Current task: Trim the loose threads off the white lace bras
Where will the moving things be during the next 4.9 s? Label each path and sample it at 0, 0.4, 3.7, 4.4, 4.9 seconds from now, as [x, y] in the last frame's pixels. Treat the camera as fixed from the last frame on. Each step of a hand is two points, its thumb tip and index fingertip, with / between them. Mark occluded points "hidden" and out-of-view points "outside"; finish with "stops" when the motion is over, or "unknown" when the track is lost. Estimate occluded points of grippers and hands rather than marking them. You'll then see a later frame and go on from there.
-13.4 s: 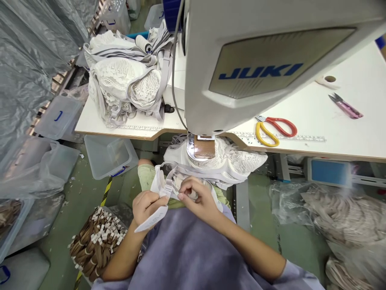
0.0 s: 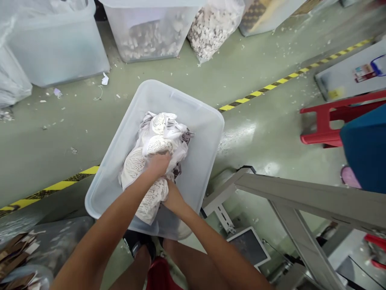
left hand: [168, 163]/[171, 155] [141, 206]/[149, 198] unknown
right hand: [159, 189]/[157, 180] [168, 182]/[173, 169] unknown

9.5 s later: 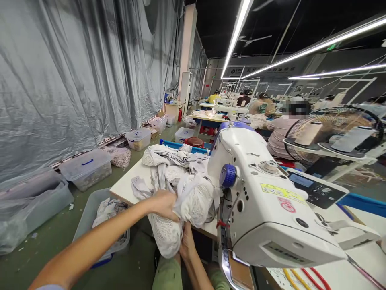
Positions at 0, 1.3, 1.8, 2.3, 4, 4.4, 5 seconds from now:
stack of white lace bras: [180, 209] [194, 257] [173, 287] outside [171, 270] outside outside
folded stack of white bras: [166, 155] [166, 155] [166, 155] [166, 155] hidden [138, 150] [119, 157]
white thread spool: hidden [185, 163] [185, 163] [185, 163] [185, 163] [174, 228] hidden
left hand: [177, 222]/[170, 211] [171, 242]/[169, 242] outside outside unknown
right hand: [186, 217]/[175, 209] [190, 264]/[191, 251] outside/[170, 274] outside/[151, 289] [169, 286]/[167, 270] [177, 229]/[176, 223] outside

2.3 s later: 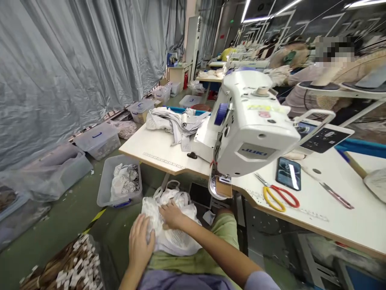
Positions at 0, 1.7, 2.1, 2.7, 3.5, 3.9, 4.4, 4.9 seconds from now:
stack of white lace bras: [169, 222] [173, 202] [173, 215] [173, 215] [173, 215] hidden hidden hidden
folded stack of white bras: [169, 122] hidden [135, 102] [110, 85] [174, 211] [174, 200] [175, 189] [190, 208]
small bunch of white bras: [196, 123] [196, 123] [196, 123] [196, 123] [196, 123] [183, 133] [173, 133] [148, 183]
white thread spool: [184, 118] [184, 118] [174, 172] hidden hidden hidden hidden hidden
right hand: [163, 229]/[158, 209] [170, 206]/[169, 198] [176, 171]/[175, 167] [228, 233]/[227, 225] [195, 220]/[197, 215] [172, 215]/[173, 200] [178, 203]/[180, 188] [178, 178]/[173, 167]

